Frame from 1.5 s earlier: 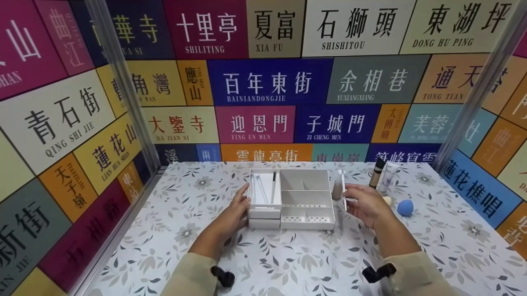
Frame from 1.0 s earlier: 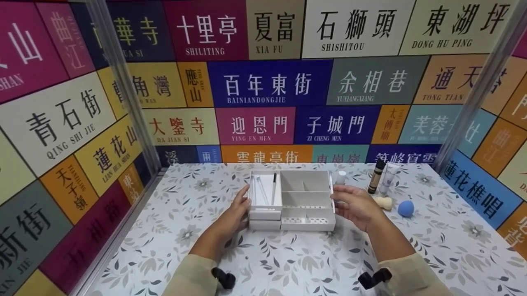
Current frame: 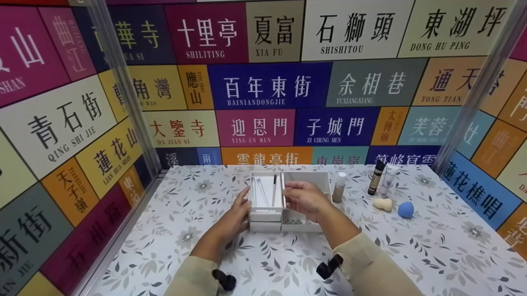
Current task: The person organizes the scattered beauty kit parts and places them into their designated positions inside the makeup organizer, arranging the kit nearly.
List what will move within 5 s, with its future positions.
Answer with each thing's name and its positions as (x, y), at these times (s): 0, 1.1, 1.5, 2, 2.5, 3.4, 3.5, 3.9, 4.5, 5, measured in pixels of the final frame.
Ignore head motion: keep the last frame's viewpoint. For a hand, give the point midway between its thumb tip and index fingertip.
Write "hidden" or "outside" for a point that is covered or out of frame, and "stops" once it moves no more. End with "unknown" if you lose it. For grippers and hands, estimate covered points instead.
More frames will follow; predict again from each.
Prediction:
right hand: (289, 185) (290, 184) (309, 184) (341, 185) (373, 187) (418, 196) (418, 198) (417, 204) stops

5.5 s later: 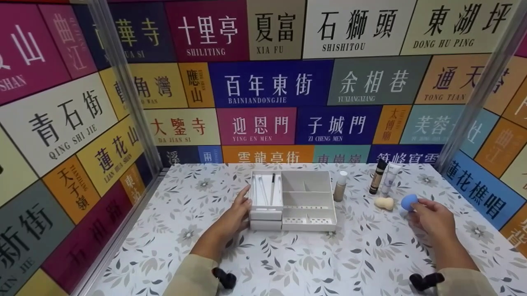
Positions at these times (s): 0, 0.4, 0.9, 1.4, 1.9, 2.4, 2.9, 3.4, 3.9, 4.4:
blue makeup sponge: (408, 202) (400, 193) (370, 187) (331, 186) (312, 190) (305, 205) (294, 218) stops
right hand: (422, 197) (409, 186) (380, 181) (341, 180) (323, 184) (314, 198) (313, 204) (319, 198) (336, 188) (361, 183)

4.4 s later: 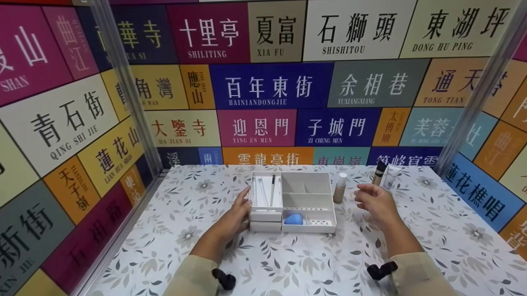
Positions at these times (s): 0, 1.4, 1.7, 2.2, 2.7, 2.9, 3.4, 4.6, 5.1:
beige makeup sponge: (384, 205) (384, 205) (383, 205) (382, 203) (376, 198) (366, 198) (347, 197) (322, 220) (322, 220)
right hand: (361, 185) (397, 195) (394, 199) (393, 198) (382, 192) (375, 193) (357, 193) (336, 199) (341, 194)

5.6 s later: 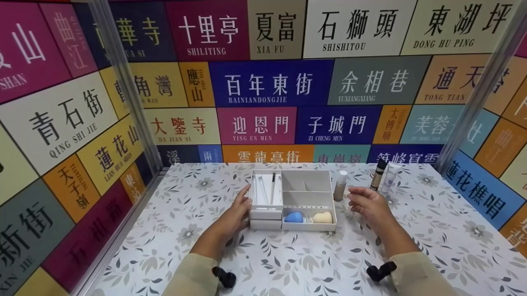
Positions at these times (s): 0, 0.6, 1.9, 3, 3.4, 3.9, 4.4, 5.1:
white cosmetic tube: (390, 178) (390, 178) (389, 177) (387, 179) (376, 177) (335, 173) (305, 170) (287, 179)
right hand: (352, 189) (382, 185) (400, 168) (396, 170) (383, 168) (344, 162) (313, 161) (293, 175)

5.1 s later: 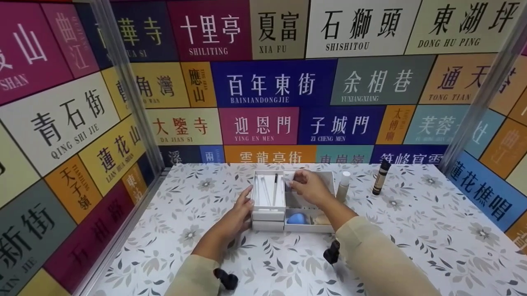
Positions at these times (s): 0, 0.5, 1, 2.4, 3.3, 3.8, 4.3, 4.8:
black and tan foundation tube: (380, 178) (380, 178) (380, 178) (380, 178) (381, 177) (379, 177) (375, 180) (367, 180)
right hand: (295, 176) (298, 175) (314, 172) (380, 170) (393, 166) (391, 167) (386, 166) (377, 164)

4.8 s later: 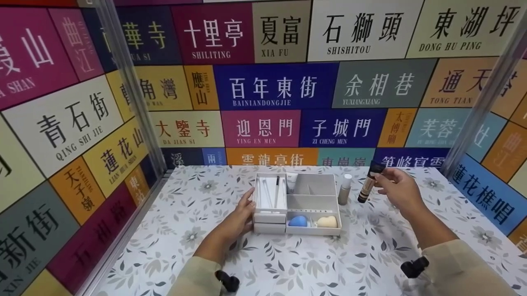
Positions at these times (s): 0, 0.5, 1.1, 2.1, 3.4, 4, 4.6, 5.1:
black and tan foundation tube: (369, 183) (350, 179) (324, 174) (306, 182) stops
right hand: (379, 167) (361, 165) (337, 162) (313, 179) (340, 175) (352, 174) (355, 174) (351, 177)

